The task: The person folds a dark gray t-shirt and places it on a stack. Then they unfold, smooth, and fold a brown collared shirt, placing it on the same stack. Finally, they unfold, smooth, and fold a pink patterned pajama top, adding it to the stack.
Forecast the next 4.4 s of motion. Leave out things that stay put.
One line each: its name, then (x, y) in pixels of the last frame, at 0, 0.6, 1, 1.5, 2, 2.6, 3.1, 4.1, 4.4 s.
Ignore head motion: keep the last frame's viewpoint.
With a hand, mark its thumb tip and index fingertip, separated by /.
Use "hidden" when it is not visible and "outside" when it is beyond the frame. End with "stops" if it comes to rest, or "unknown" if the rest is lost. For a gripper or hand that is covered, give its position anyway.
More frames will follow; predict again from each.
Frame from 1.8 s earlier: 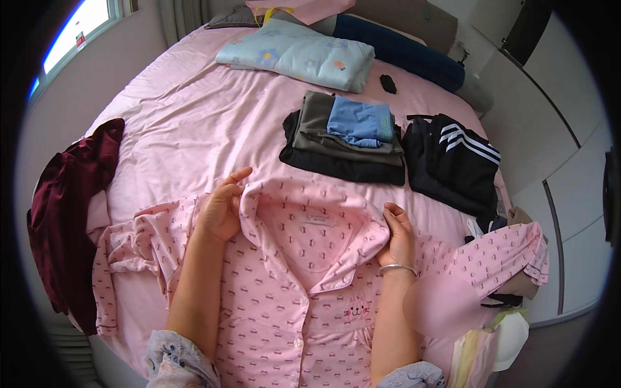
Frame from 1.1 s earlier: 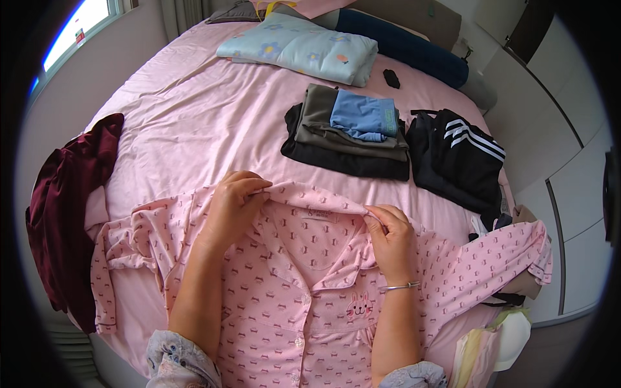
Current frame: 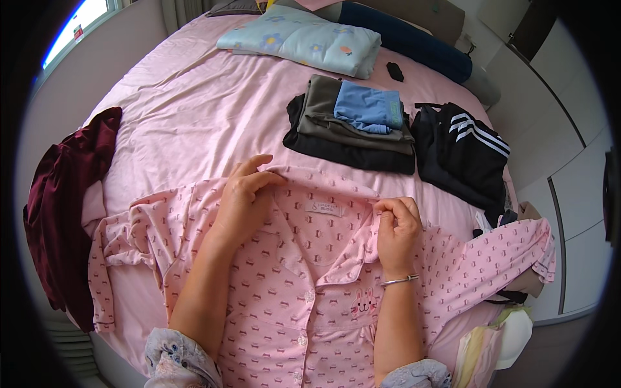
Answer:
pink patterned pajama top: (305, 325) (305, 324) (304, 325) (304, 325) (305, 324) (306, 324) (303, 325) (301, 346) (302, 350)
left hand: (267, 189)/(280, 181) (283, 179)/(278, 156) (261, 177)/(270, 170) (283, 197)/(291, 169) (267, 183)/(279, 155) (284, 193)/(287, 159) (296, 267)/(274, 211) (191, 367)/(192, 360) (199, 383)/(205, 378)
right hand: (389, 210)/(383, 199) (363, 208)/(375, 182) (403, 200)/(377, 199) (358, 210)/(368, 187) (378, 209)/(388, 198) (371, 206)/(378, 184) (333, 261)/(370, 224) (400, 376)/(409, 372) outside/(397, 384)

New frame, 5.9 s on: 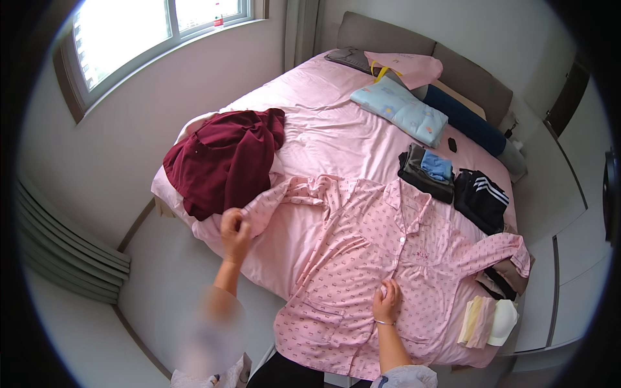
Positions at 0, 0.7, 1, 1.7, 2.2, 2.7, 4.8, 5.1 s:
left hand: (246, 219)/(243, 219) (215, 185)/(215, 189) (197, 152)/(201, 155) (208, 148)/(214, 149) (365, 169)/(369, 168) (413, 252)/(414, 242) (333, 187)/(333, 192) (330, 232)/(327, 221)
right hand: (381, 292)/(387, 283) (386, 262)/(395, 252) (345, 211)/(360, 195) (341, 219)/(357, 200) (450, 253)/(443, 247) (449, 263)/(436, 256) (442, 250)/(441, 257) (426, 268)/(441, 257)

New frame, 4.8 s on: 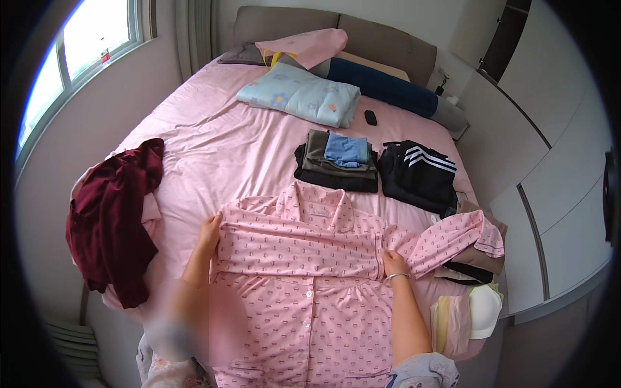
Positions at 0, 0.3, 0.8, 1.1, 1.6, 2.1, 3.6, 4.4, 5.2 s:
pink patterned pajama top: (308, 306) (308, 301) (309, 305) (299, 307) (303, 310) (318, 302) (344, 297) (305, 300) (307, 304)
left hand: (221, 214)/(225, 218) (226, 270)/(224, 256) (220, 358)/(222, 352) (214, 358)/(216, 354) (236, 329)/(229, 319) (391, 277)/(396, 265) (401, 260)/(398, 239) (404, 260)/(401, 243) (276, 236)/(291, 236)
right hand: (381, 249)/(383, 256) (364, 278)/(380, 261) (379, 362)/(395, 347) (377, 370)/(381, 366) (414, 359)/(411, 360) (490, 254)/(492, 249) (528, 213)/(527, 214) (501, 267)/(500, 269) (379, 227)/(381, 216)

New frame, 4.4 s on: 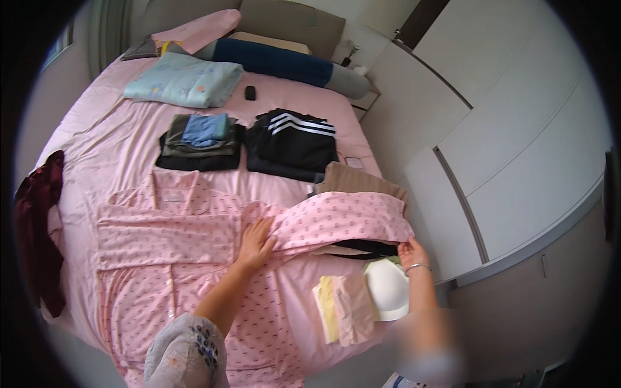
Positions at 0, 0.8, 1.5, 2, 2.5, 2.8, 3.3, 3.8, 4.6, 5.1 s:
pink patterned pajama top: (172, 289) (181, 294) (182, 293) (190, 295) (192, 293) (197, 296) (201, 296) (196, 302) (190, 291) (185, 302)
left hand: (275, 239)/(270, 220) (144, 228)/(160, 226) (158, 204)/(162, 206) (133, 232)/(135, 233) (125, 236)/(127, 243) (113, 226)/(114, 233) (118, 228)/(121, 235) (127, 247)/(121, 228) (139, 360)/(124, 347) (138, 384)/(139, 378)
right hand: (410, 235)/(410, 238) (203, 205)/(207, 193) (298, 261)/(299, 257) (255, 262)/(255, 238) (265, 233)/(273, 228) (267, 208)/(276, 215) (260, 211)/(279, 200) (224, 241)/(237, 219) (290, 361)/(307, 347) (290, 371)/(289, 362)

